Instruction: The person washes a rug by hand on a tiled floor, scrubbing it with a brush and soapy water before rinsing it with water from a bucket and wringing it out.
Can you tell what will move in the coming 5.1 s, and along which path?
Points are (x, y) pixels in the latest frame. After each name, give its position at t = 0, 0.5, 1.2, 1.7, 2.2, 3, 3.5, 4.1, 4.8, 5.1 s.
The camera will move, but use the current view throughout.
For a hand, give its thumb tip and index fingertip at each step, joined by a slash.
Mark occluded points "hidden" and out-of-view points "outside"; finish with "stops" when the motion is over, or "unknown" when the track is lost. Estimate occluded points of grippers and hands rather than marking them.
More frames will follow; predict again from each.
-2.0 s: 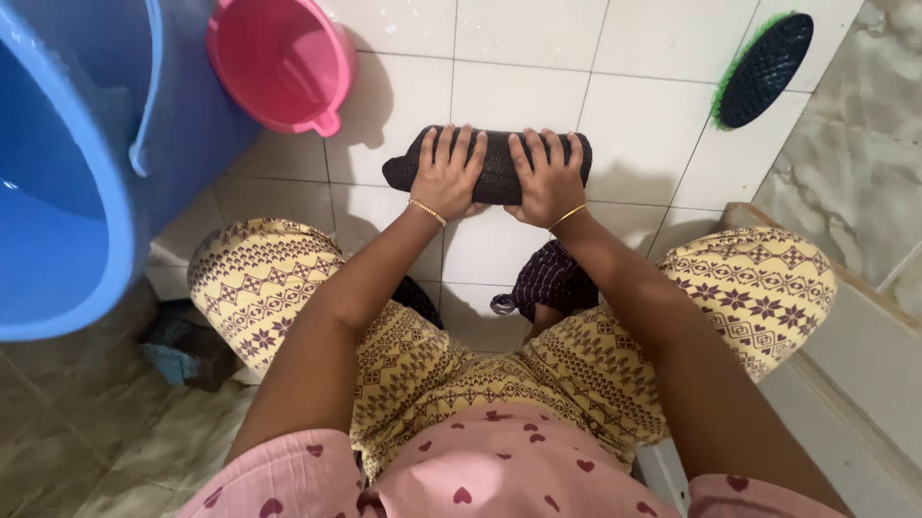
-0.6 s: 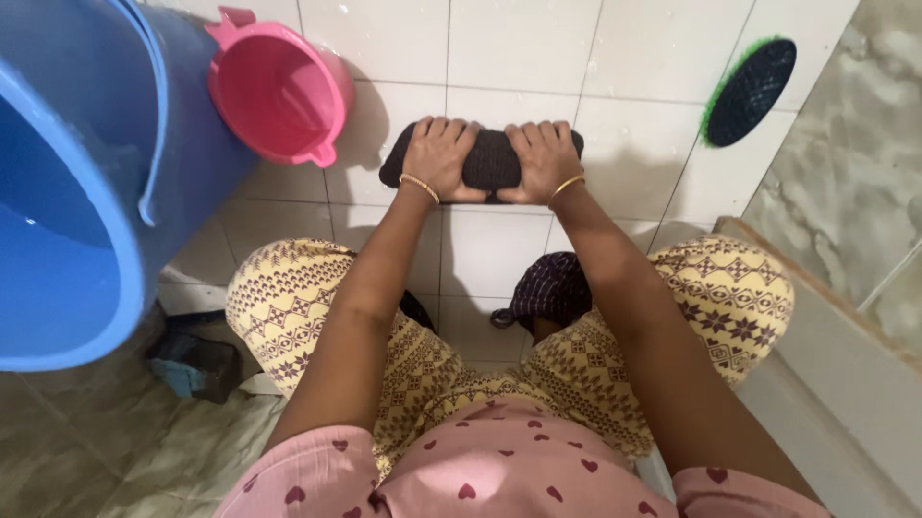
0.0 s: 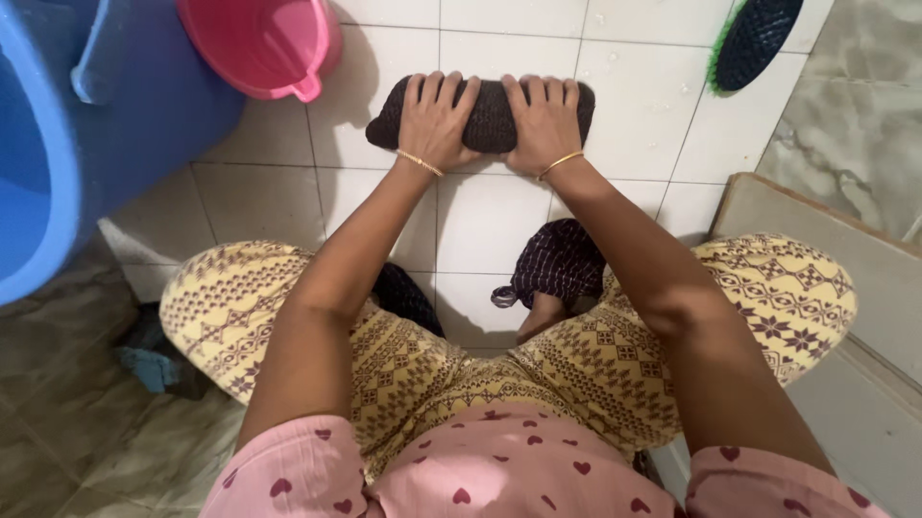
dark brown woven rug: (486, 117) (477, 115) (475, 71) (480, 79) (484, 119) (460, 124) (462, 115) (465, 118) (485, 179) (509, 224)
left hand: (486, 150)/(472, 75) (496, 134)/(464, 87) (493, 129)/(468, 93) (487, 92)/(469, 82) (497, 85)/(474, 70) (475, 159)/(453, 114) (478, 149)/(455, 119) (474, 126)/(455, 110) (471, 145)/(442, 99) (455, 211)/(440, 149)
right hand: (502, 154)/(508, 78) (488, 133)/(507, 101) (478, 137)/(503, 103) (484, 108)/(503, 92) (492, 95)/(513, 84) (477, 158)/(495, 117) (479, 145)/(496, 121) (479, 129)/(498, 121) (545, 161)/(562, 111) (582, 206)/(594, 161)

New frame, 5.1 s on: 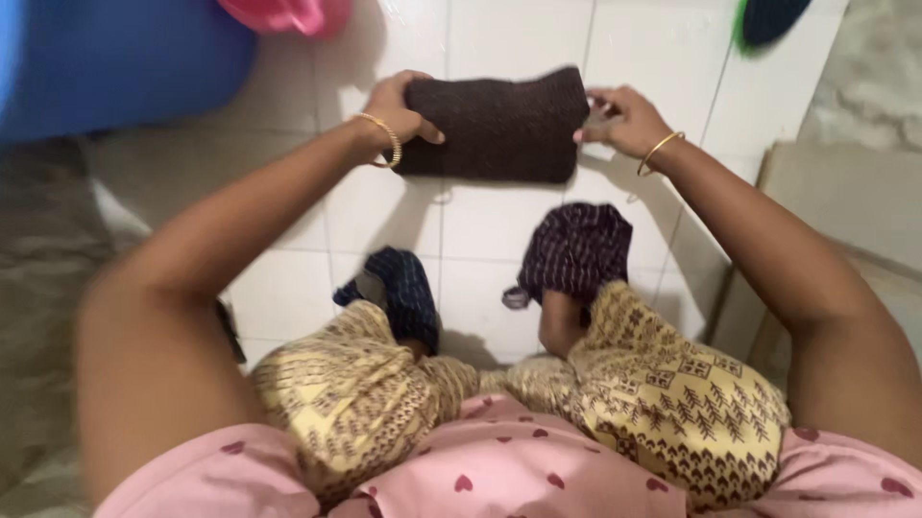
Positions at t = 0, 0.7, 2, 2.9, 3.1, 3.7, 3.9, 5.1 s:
dark brown woven rug: (493, 128) (484, 133) (484, 133) (479, 135) (481, 139) (469, 131) (455, 130) (517, 101)
left hand: (439, 138)/(424, 77) (534, 307)/(526, 289) (491, 248)/(493, 247) (442, 163)/(465, 115) (439, 128)/(459, 93) (292, 185)/(320, 167) (370, 219)/(384, 177) (430, 88)/(438, 55)
right hand: (577, 147)/(589, 104) (601, 314)/(606, 302) (605, 237)/(610, 219) (556, 167)/(539, 129) (560, 132)/(540, 104) (669, 114)/(644, 111) (573, 126)/(565, 66) (704, 71)/(712, 44)

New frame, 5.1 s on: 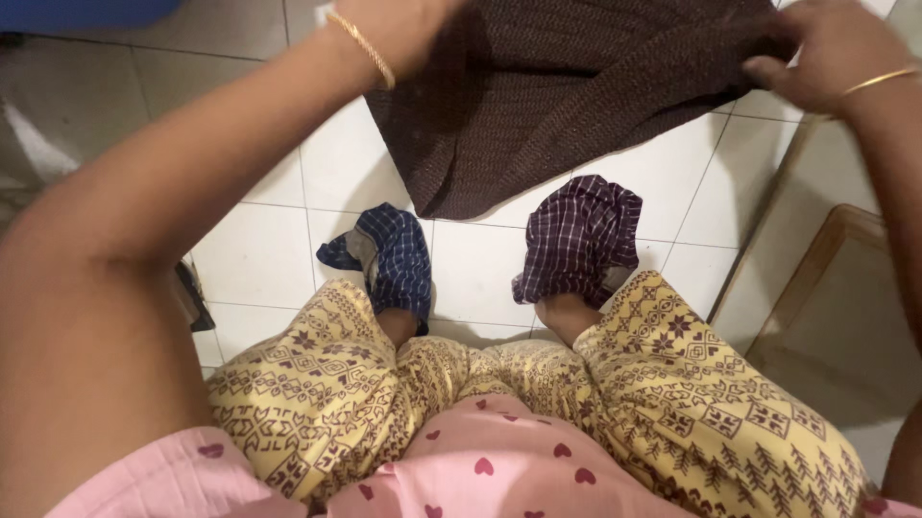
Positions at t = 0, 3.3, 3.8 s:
dark brown woven rug: (540, 83) (548, 112) (546, 92)
right hand: (756, 66)/(770, 33) (541, 4)/(545, 8) (643, 59)/(636, 50)

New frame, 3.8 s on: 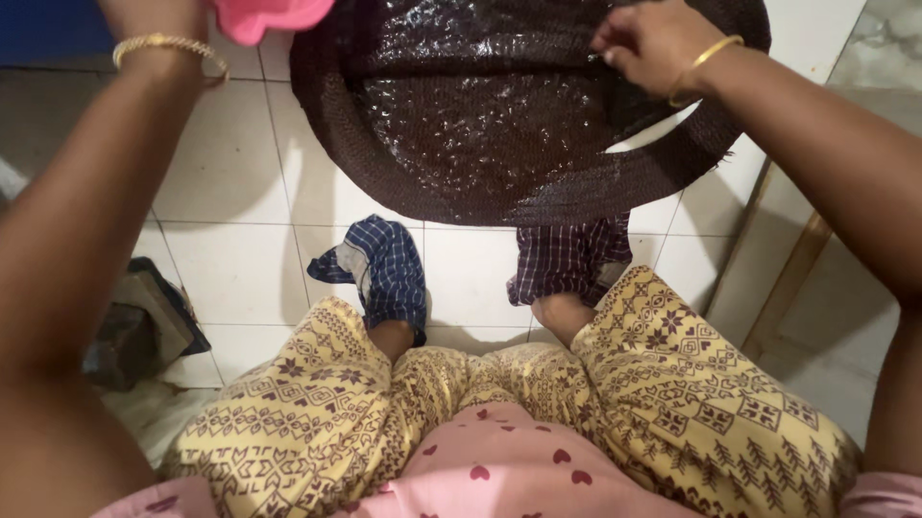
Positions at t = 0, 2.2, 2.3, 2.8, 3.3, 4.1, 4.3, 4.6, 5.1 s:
pink plastic mug: (271, 11) (158, 80) stops
left hand: outside (390, 40)/(395, 20) (391, 45)/(393, 25) (393, 36)/(390, 15) (408, 38)/(410, 6) (405, 86)/(404, 61) (390, 103)/(401, 78) (404, 150)/(409, 138) (404, 147)/(408, 92)

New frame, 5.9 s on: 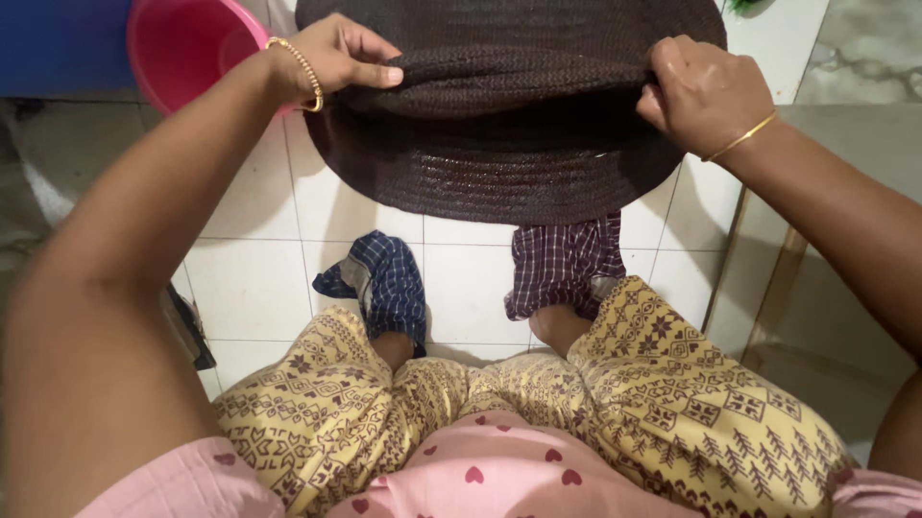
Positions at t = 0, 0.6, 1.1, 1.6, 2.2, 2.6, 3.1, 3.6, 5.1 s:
dark brown woven rug: (511, 98) (509, 100) (524, 61) (538, 23) (510, 79) (503, 87) (459, 95) (466, 95) (504, 85)
dark blue scrub brush with green bristles: (748, 6) (748, 6) (748, 6) (748, 6) (748, 6) (748, 6) (748, 6) (748, 6) (503, 39)
left hand: (397, 80)/(404, 70) (415, 114)/(410, 72) unknown
right hand: (644, 93)/(668, 74) (610, 105)/(623, 82) unknown

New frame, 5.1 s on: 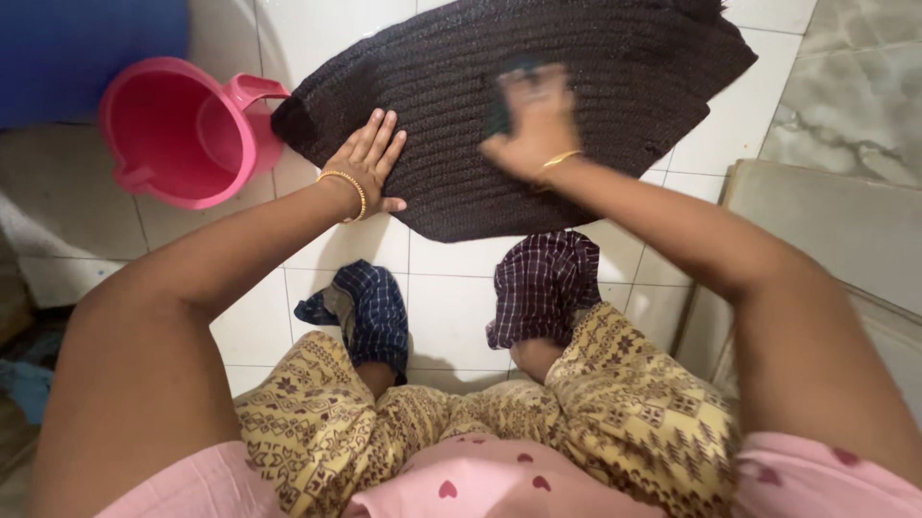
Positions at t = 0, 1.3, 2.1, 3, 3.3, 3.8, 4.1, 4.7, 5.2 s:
dark brown woven rug: (504, 115) (511, 105) (511, 110) (518, 109) (514, 113) (514, 113) (514, 113) (515, 108) (566, 53)
pink plastic mug: (184, 134) (184, 134) (184, 134) (184, 134) (181, 138) (184, 215) stops
dark blue scrub brush with green bristles: (521, 95) (585, 1) (510, 23) (635, 63) (750, 81) (536, 73) (749, 71) (517, 43) outside
left hand: (407, 207)/(402, 131) (410, 205)/(406, 130) (412, 208)/(410, 133) (371, 196)/(392, 131) (249, 169)/(277, 98) (257, 215)/(232, 132) (331, 208)/(314, 134) (446, 257)/(494, 197) (520, 213)/(540, 136)
right hand: (502, 153)/(515, 87) (569, 67)/outside (512, 92)/outside (607, 124)/(637, 47) (695, 94)/(759, 58) (536, 125)/(527, 46) (704, 96)/(763, 40) (516, 107)/(499, 27) outside

